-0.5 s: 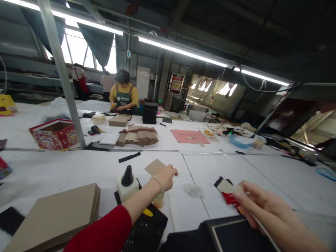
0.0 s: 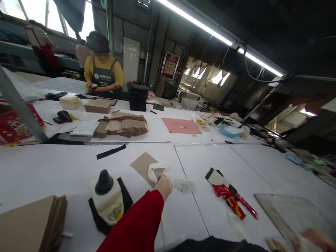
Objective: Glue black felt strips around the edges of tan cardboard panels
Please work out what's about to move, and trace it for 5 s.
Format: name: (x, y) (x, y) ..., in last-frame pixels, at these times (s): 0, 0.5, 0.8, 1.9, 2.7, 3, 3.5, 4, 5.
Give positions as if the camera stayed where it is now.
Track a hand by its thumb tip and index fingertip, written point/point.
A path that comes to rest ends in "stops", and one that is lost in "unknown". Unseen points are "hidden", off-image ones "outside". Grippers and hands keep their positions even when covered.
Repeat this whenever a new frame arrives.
white fabric strip: (260, 233) (245, 218) (273, 238) outside outside outside outside outside outside

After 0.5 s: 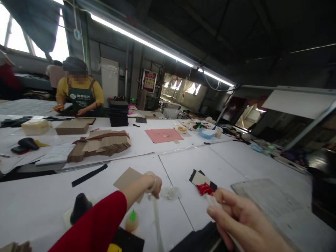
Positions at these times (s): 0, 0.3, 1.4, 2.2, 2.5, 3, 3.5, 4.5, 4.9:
white fabric strip: (213, 204) (213, 206) (260, 221) (236, 210) (248, 220) (249, 229) (228, 219) (233, 231) (221, 220)
left hand: (157, 201)/(155, 196) (144, 210)/(147, 197) outside/(303, 199) (246, 217)/(236, 219) (263, 226)/(253, 226) (248, 244)/(250, 244) (221, 222)/(227, 193) (241, 213)/(230, 221) (216, 201)/(211, 210)

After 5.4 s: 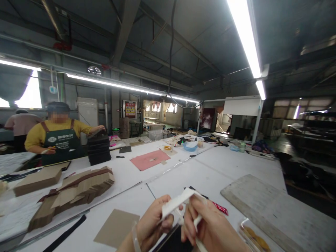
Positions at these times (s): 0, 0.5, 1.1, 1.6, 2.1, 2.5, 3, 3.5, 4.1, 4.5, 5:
white fabric strip: (181, 203) (187, 227) (186, 228) (179, 219) (185, 203) (177, 225) (180, 232) (170, 217) (173, 204) (170, 208) (167, 238)
left hand: (176, 203)/(174, 210) (180, 197)/(173, 204) (178, 199)/(172, 209) (176, 202)/(173, 210) (173, 203)/(168, 214) (182, 212)/(174, 219) (178, 205)/(174, 217) (173, 208)/(172, 226) (165, 201)/(167, 213) (172, 214)/(166, 224) (179, 203)/(176, 211)
right hand: (192, 194)/(195, 221) (193, 189)/(201, 216) (192, 178)/(202, 203) (168, 166)/(173, 180) (200, 189)/(211, 219) (153, 166)/(159, 175) (179, 219)/(184, 219) (175, 229)/(177, 231) (175, 215)/(181, 220) (178, 218)/(178, 209) (177, 229)/(174, 225)

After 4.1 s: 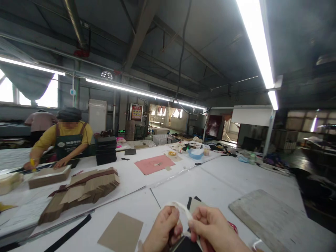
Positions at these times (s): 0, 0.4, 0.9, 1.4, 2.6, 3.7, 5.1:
white fabric strip: (185, 211) (183, 215) (181, 245) (190, 229) (197, 244) (183, 240) outside
left hand: (178, 207)/(178, 220) (186, 220)/(180, 231) (192, 210)/(189, 218) (190, 235)/(186, 233) (193, 241)/(192, 235) (189, 231)/(193, 229) outside
right hand: (188, 223)/(193, 229) (191, 226)/(190, 216) (191, 237)/(187, 232) (187, 225)/(189, 220) (197, 239)/(193, 226) (201, 234)/(195, 238) (254, 213)/(268, 239)

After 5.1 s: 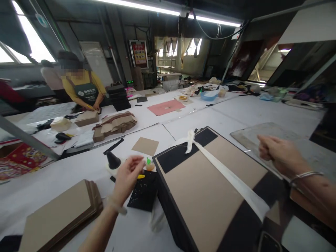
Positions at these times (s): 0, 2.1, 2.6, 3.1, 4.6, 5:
white fabric strip: (156, 221) (214, 164) (271, 140) (126, 198) (167, 193) (152, 189)
right hand: (260, 126)/(264, 143) (216, 154)/(216, 157) (285, 92)/(280, 91) outside (140, 229)/(121, 211) (140, 213)/(117, 204)

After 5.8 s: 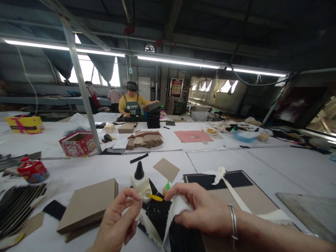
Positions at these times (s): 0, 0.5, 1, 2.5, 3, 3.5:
white fabric strip: (173, 212) (166, 211) hidden (182, 213) (195, 223) (200, 222)
left hand: (145, 198)/(139, 203) (111, 198)/(103, 199) (183, 227)/(194, 241) unknown
right hand: (180, 223)/(166, 203) (174, 225)/(161, 202) (177, 226)/(165, 213) (177, 192)/(181, 206) (215, 211)/(212, 217) (207, 208)/(204, 210)

